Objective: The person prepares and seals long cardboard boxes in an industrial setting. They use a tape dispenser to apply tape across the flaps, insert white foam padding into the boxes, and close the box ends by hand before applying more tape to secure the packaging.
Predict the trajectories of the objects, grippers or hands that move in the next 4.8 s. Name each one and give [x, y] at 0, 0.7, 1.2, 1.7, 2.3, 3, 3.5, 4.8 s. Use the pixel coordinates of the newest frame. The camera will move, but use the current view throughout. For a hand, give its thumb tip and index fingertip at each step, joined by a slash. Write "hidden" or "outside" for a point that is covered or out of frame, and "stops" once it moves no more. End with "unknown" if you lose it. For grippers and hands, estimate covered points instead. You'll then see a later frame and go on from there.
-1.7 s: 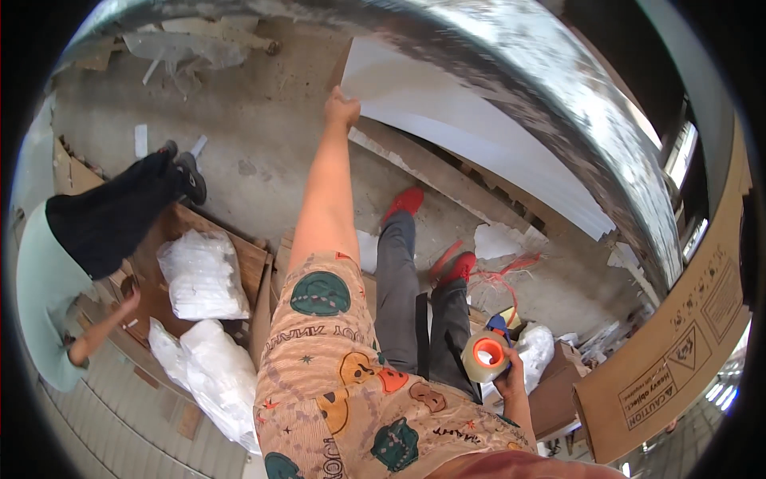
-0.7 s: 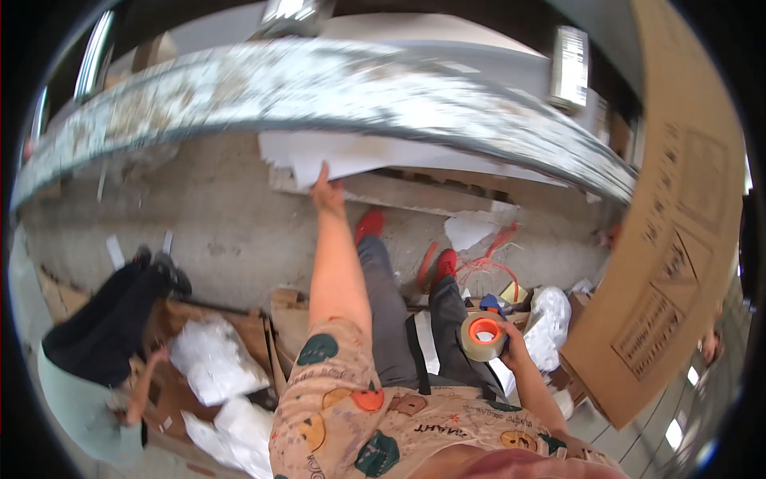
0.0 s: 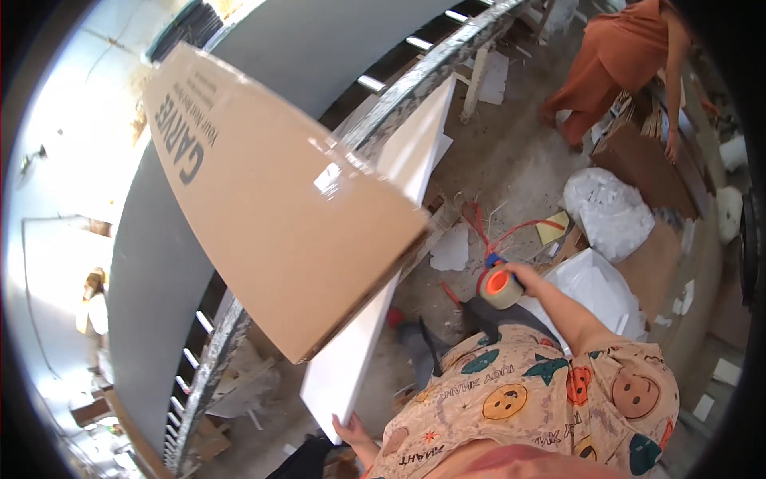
blue and orange tape dispenser: [499, 283] [533, 195] [604, 38] [574, 11] outside outside [580, 2] outside
long white foam sheet: [383, 257] [478, 162] [523, 24] outside hidden outside outside outside
left hand: [336, 421]/[331, 415] [394, 365]/[388, 362] [447, 209]/[452, 204] outside outside outside outside outside
right hand: [495, 269]/[487, 273] [510, 185]/[508, 173] [554, 18]/[555, 16] [554, 24]/[549, 27] [584, 3]/[581, 7] outside/[568, 7] [580, 10]/[583, 17] outside

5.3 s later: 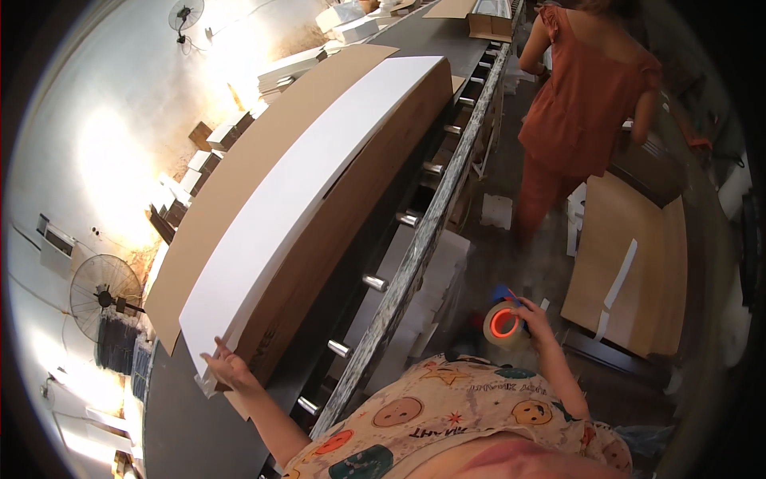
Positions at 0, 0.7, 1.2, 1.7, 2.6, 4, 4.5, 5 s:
blue and orange tape dispenser: [504, 320] [482, 60] [431, 59] [429, 69] stops
long white foam sheet: [293, 192] [321, 204] [365, 249] [361, 249] [326, 264] stops
long GARVEE cardboard box: [323, 222] [323, 222] [323, 222] [325, 211] [322, 207] [264, 281] [321, 178] [328, 169]
left hand: [197, 351]/[213, 343] [319, 130]/[298, 134] [351, 136]/[323, 134] [352, 126]/[325, 128] [323, 211]/[313, 228] [228, 351]/[218, 346] [307, 256]/[299, 245] [330, 225]/[313, 214]
right hand: [513, 312]/[514, 299] [501, 89]/[492, 89] [445, 84]/[458, 87] [364, 57]/[365, 63] [402, 107]/[399, 107] [351, 172]/[340, 167] [318, 191]/[308, 187] [339, 153]/[316, 143]

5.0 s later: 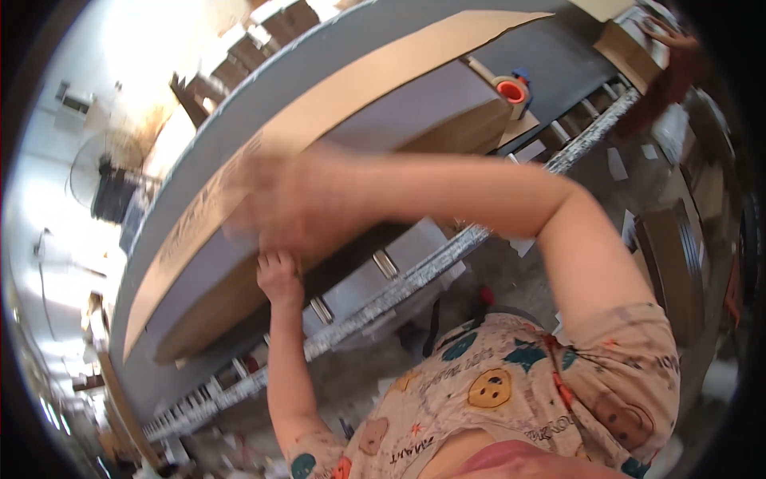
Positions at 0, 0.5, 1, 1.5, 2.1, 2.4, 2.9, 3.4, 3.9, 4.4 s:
blue and orange tape dispenser: [512, 91] [512, 91] [512, 91] [512, 91] [512, 91] [494, 132] [520, 181] [411, 129] [444, 220] [422, 235]
long GARVEE cardboard box: [317, 174] [327, 188] [330, 181] [329, 179] [326, 179] [334, 182] [311, 191] [305, 208] [302, 204] [301, 175]
left hand: [293, 250]/[275, 236] [309, 245]/[292, 245] [382, 192]/[367, 164] [389, 190]/[374, 167] [380, 206]/[373, 167] [376, 205]/[371, 168] [378, 200]/[372, 170] [382, 197]/[395, 171] [384, 193]/[394, 161] [327, 218]/[312, 183]
right hand: [285, 246]/[252, 233] [401, 171]/[372, 154] [402, 137]/[392, 120] [330, 86]/[337, 75] [385, 137]/[381, 144] [499, 113]/[510, 126] [528, 179]/[518, 174] [369, 123]/[397, 105] [426, 207]/[438, 192] [401, 234]/[409, 220]

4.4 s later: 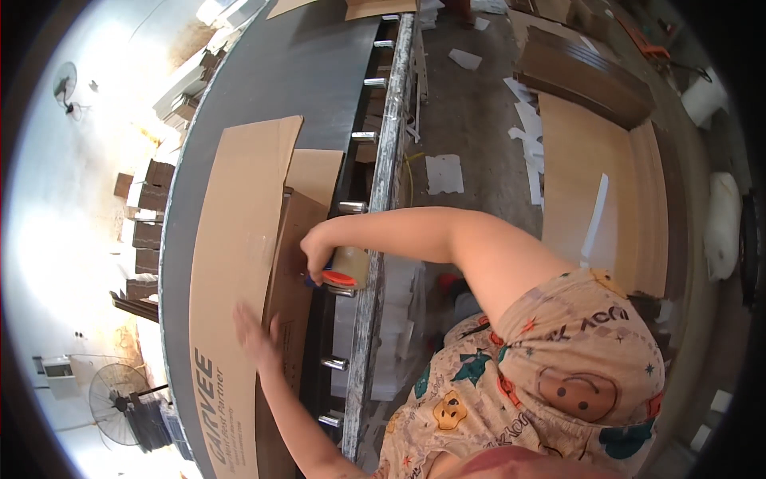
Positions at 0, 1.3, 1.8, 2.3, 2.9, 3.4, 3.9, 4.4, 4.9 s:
blue and orange tape dispenser: [339, 271] [317, 377] [322, 407] [240, 466] [302, 453] outside outside outside outside
long GARVEE cardboard box: [245, 299] [244, 294] [245, 340] [249, 383] [252, 372] [256, 428] [250, 425] [257, 429] [260, 434]
left hand: [272, 318]/[240, 304] [277, 360]/[239, 330] [267, 451]/[244, 449] [266, 448]/[253, 448] [270, 450]/[254, 444] outside outside outside outside
right hand: [324, 284]/[325, 268] [298, 383]/[295, 375] [313, 411]/[311, 390] [228, 478]/[217, 455] [289, 446]/[289, 428] outside/[307, 459] outside outside outside

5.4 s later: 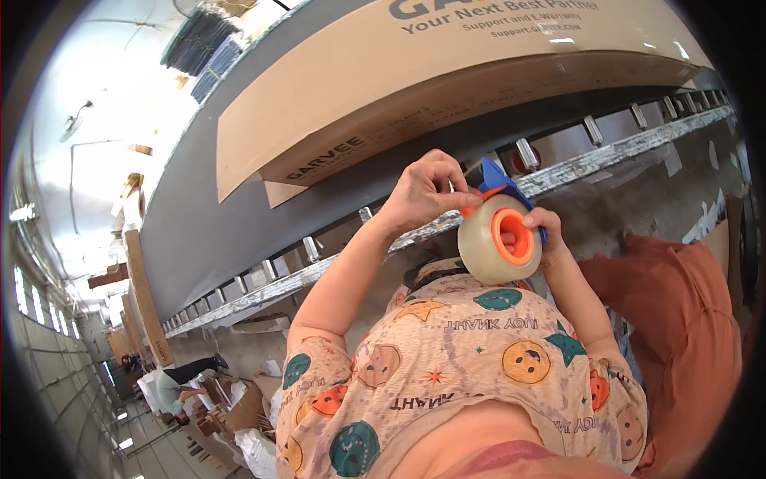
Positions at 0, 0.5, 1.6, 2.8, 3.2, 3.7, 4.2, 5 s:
blue and orange tape dispenser: [500, 230] [420, 263] [298, 57] [320, 229] [314, 220] [305, 192] [303, 198] [321, 243]
long GARVEE cardboard box: [467, 60] [467, 60] [393, 84] [260, 143] [260, 143] [260, 143] [249, 163] [242, 185]
left hand: [472, 201]/[463, 196] [298, 137]/[295, 138] [325, 159]/[313, 140] [299, 176]/[324, 206] [312, 185]/[322, 190] [296, 115]/[295, 115] [298, 175]/[277, 138] [288, 180]/[271, 149]
right hand: [530, 220]/[484, 200] [433, 256]/[421, 229] [279, 39]/[292, 21] [338, 260]/[309, 220] [332, 250]/[300, 217] [307, 216]/[302, 177] [299, 219]/[305, 178] [310, 248]/[330, 207]

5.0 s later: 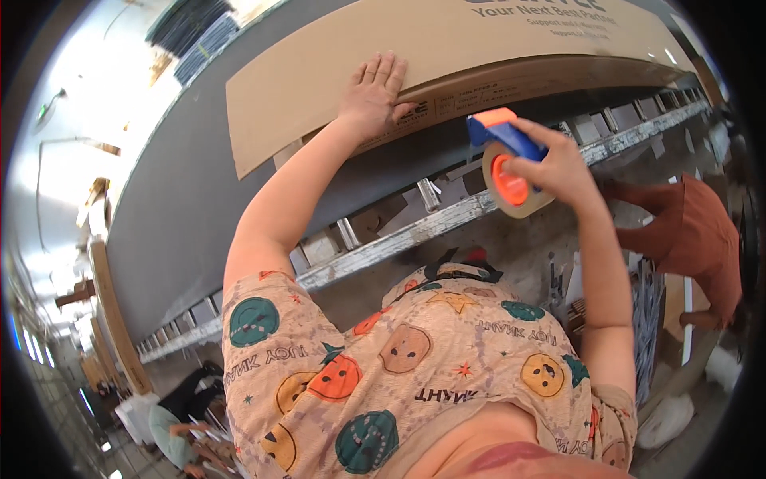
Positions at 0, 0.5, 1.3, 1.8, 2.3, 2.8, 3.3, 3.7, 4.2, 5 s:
blue and orange tape dispenser: [511, 165] [466, 5] outside [363, 37] [345, 54] [385, 168] [398, 160] [353, 52] outside [319, 125]
long GARVEE cardboard box: [485, 48] [416, 50] [350, 49] [345, 57] [346, 61] [366, 62] [361, 60] [351, 71] [283, 91] [315, 94]
left hand: [412, 103]/[401, 60] [422, 108]/[448, 77] [350, 26]/[390, 29] [356, 33]/[379, 41] [347, 40]/[352, 43] [360, 56]/[354, 77] [360, 127]/[366, 107] [357, 92]/[392, 110] [292, 52]/[320, 73] [289, 73]/[287, 85]
right hand: [512, 166]/[516, 126] outside outside [359, 23]/outside [351, 60]/[348, 12] [392, 192]/[392, 136] [411, 171]/[415, 113] [338, 36]/outside outside [335, 138]/[310, 86]

